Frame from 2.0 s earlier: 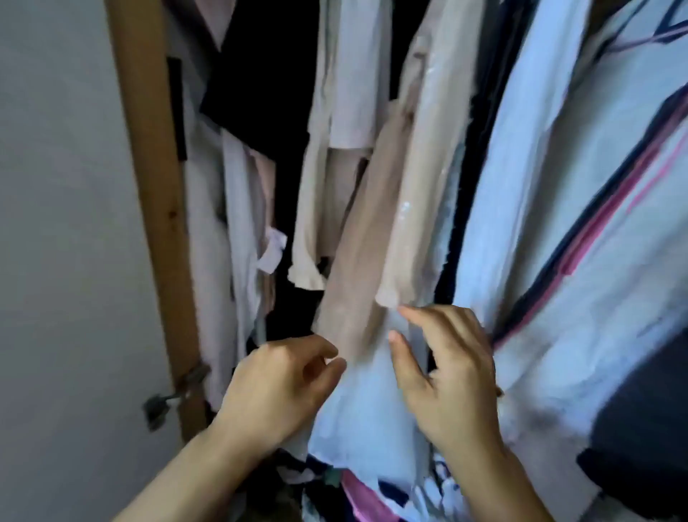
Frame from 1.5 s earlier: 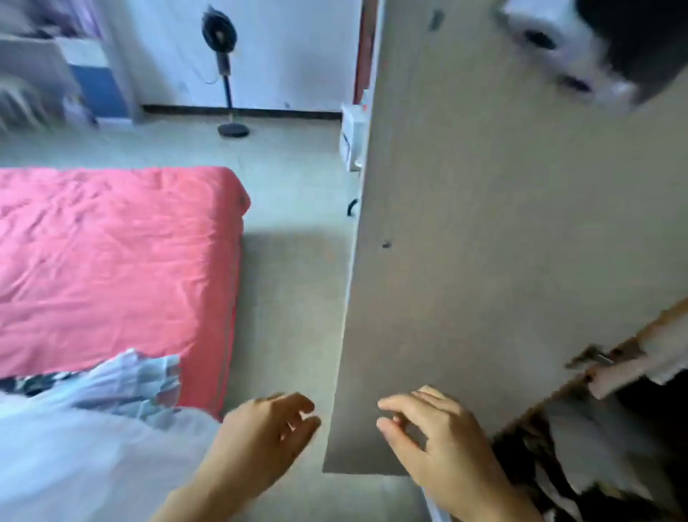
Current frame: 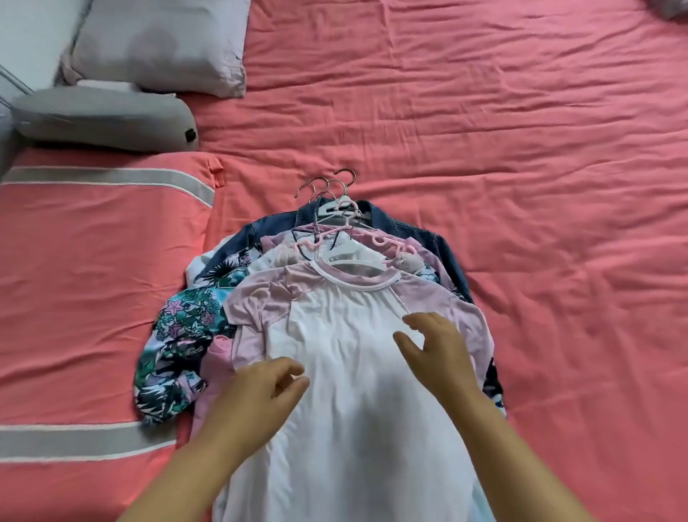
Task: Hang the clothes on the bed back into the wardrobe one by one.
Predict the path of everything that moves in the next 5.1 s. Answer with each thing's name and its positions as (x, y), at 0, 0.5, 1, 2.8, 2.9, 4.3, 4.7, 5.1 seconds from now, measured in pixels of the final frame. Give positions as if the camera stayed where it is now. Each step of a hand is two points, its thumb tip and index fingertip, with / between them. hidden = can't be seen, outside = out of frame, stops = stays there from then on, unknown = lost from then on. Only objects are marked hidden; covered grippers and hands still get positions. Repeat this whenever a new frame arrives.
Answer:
left hand: (309, 377)/(308, 370) (329, 337)/(328, 332) (316, 319)/(298, 267) unknown
right hand: (397, 334)/(403, 319) (393, 295)/(412, 267) (416, 322)/(436, 342) unknown

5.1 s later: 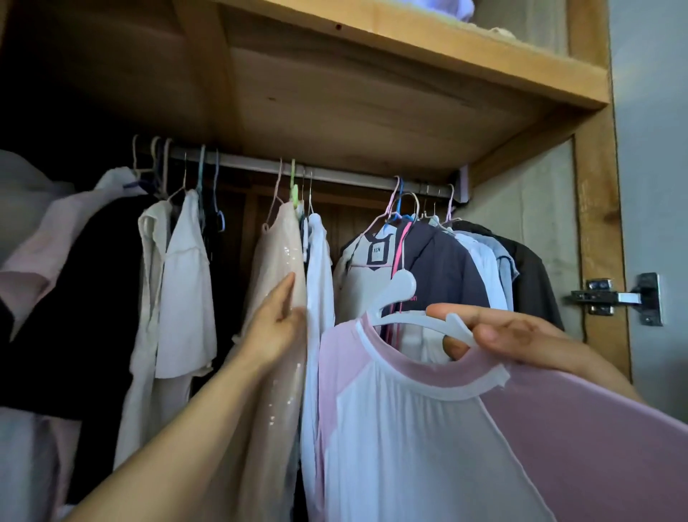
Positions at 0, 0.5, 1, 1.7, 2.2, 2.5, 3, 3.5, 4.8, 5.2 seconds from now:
white T-shirt with pink sleeves on white hanger: hidden (489, 471) (373, 400) (252, 299) (268, 278) (267, 289) (262, 298) (242, 318) hidden hidden
beige sequined dress: (298, 442) (287, 335) (268, 264) (285, 275) (285, 275) (285, 275) (285, 275) (285, 275) hidden hidden

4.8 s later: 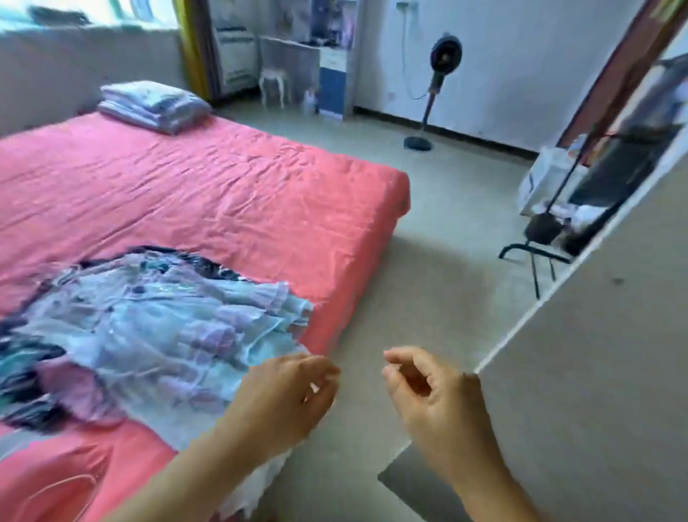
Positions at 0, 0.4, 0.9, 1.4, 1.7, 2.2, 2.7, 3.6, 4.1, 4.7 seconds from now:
lilac and blue tulle dress on pink hanger: (177, 328) (177, 328) (177, 328) (177, 328) (177, 328) (150, 330) (129, 300) (121, 261) (260, 290) (507, 498)
left hand: (338, 381)/(344, 376) (94, 360)/(115, 361) (61, 304)/(80, 311) (102, 285)/(102, 287) (99, 294)/(97, 296) (94, 303)/(91, 301) (59, 266)/(31, 257) (49, 137)/(58, 135) (215, 87)/(227, 36) (664, 386)/outside
right hand: (387, 372)/(379, 356) (166, 344)/(169, 337) (118, 294)/(117, 290) (132, 261)/(132, 259) (115, 258)/(120, 257) (112, 269)/(103, 259) (111, 238)/(106, 233) (144, 154)/(134, 141) (254, 143)/(270, 137) unknown

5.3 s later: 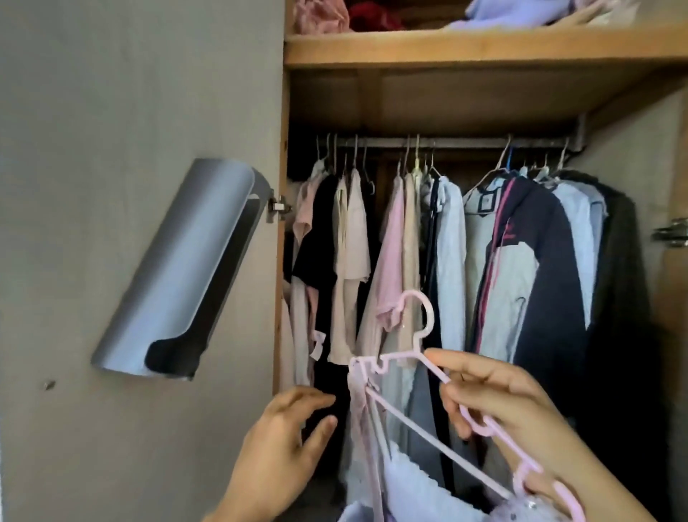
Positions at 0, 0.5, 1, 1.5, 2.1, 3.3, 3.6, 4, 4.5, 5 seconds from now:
lilac and blue tulle dress on pink hanger: (419, 490) (417, 370) (393, 283) (396, 249) (387, 224) (394, 216) (389, 225) (380, 254) (386, 277) (404, 278)
left hand: (334, 422)/(340, 397) (366, 323)/(368, 318) (377, 246)/(375, 246) (377, 199)/(380, 187) (374, 174)/(373, 172) (399, 145)/(403, 131) (394, 147)/(400, 131) (383, 183)/(389, 172) (354, 266)/(359, 259) (370, 267)/(371, 262)
right hand: (439, 392)/(417, 358) (421, 243)/(412, 231) (401, 191)/(399, 188) (395, 178)/(392, 177) (397, 157)/(394, 159) (387, 170)/(395, 153) (385, 178)/(398, 153) (377, 223)/(380, 194) (375, 310)/(379, 284) (402, 285)/(404, 277)

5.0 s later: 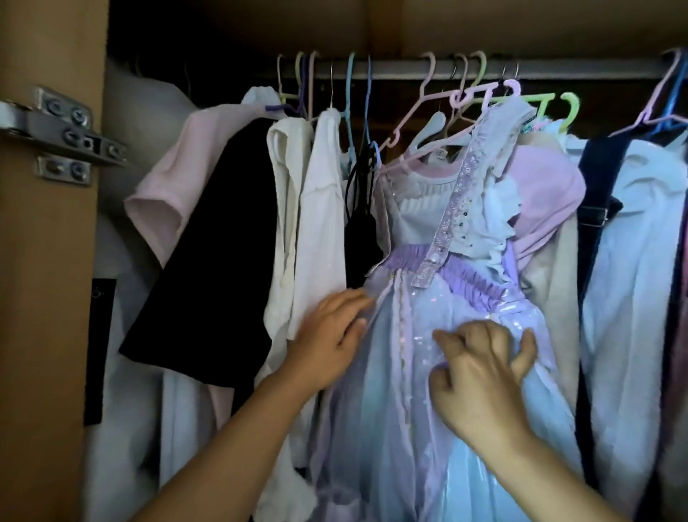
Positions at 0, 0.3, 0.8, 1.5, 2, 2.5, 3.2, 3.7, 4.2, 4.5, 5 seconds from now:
white T-shirt with pink sleeves on white hanger: (543, 199) (543, 199) (513, 198) (542, 202) (541, 195) stops
lilac and blue tulle dress on pink hanger: (441, 344) (426, 334) (414, 316) (464, 328) (432, 374) stops
black strappy camisole dress: (362, 242) (362, 242) (335, 265) (317, 306) (355, 234) stops
white short-sleeved top: (320, 221) (320, 221) (288, 198) (279, 204) (298, 219) stops
left hand: (367, 318)/(371, 303) (374, 249)/(381, 235) (346, 269)/(334, 241) (295, 306)/(298, 282) (343, 352)/(335, 333) (308, 480)/(309, 422) unknown
right hand: (438, 365)/(439, 341) (358, 347)/(370, 302) (358, 333)/(388, 295) (457, 355)/(447, 301) (372, 351)/(383, 305) (338, 486)/(347, 420) unknown

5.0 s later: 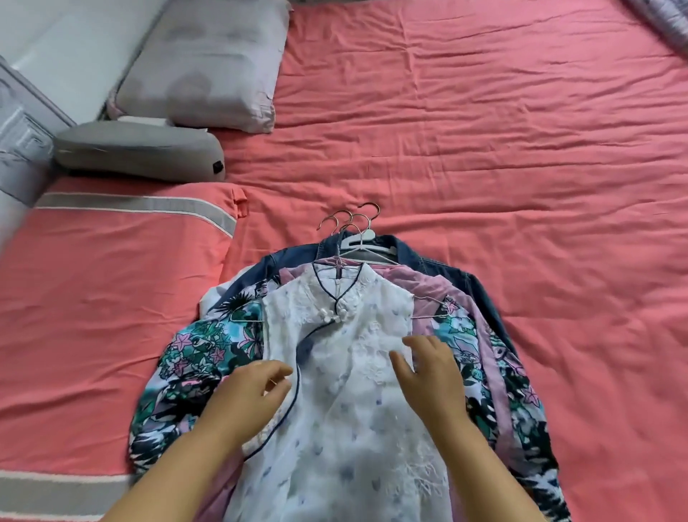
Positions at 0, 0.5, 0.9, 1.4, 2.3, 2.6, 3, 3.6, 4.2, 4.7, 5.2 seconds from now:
white floral qipao on wire hanger: (344, 398) (341, 375) (340, 398) hidden hidden hidden hidden hidden hidden hidden hidden
left hand: (289, 378)/(294, 367) (294, 362)/(299, 352) (289, 337)/(275, 277) unknown
right hand: (392, 351)/(402, 338) (389, 300)/(396, 278) (393, 313)/(424, 344) unknown

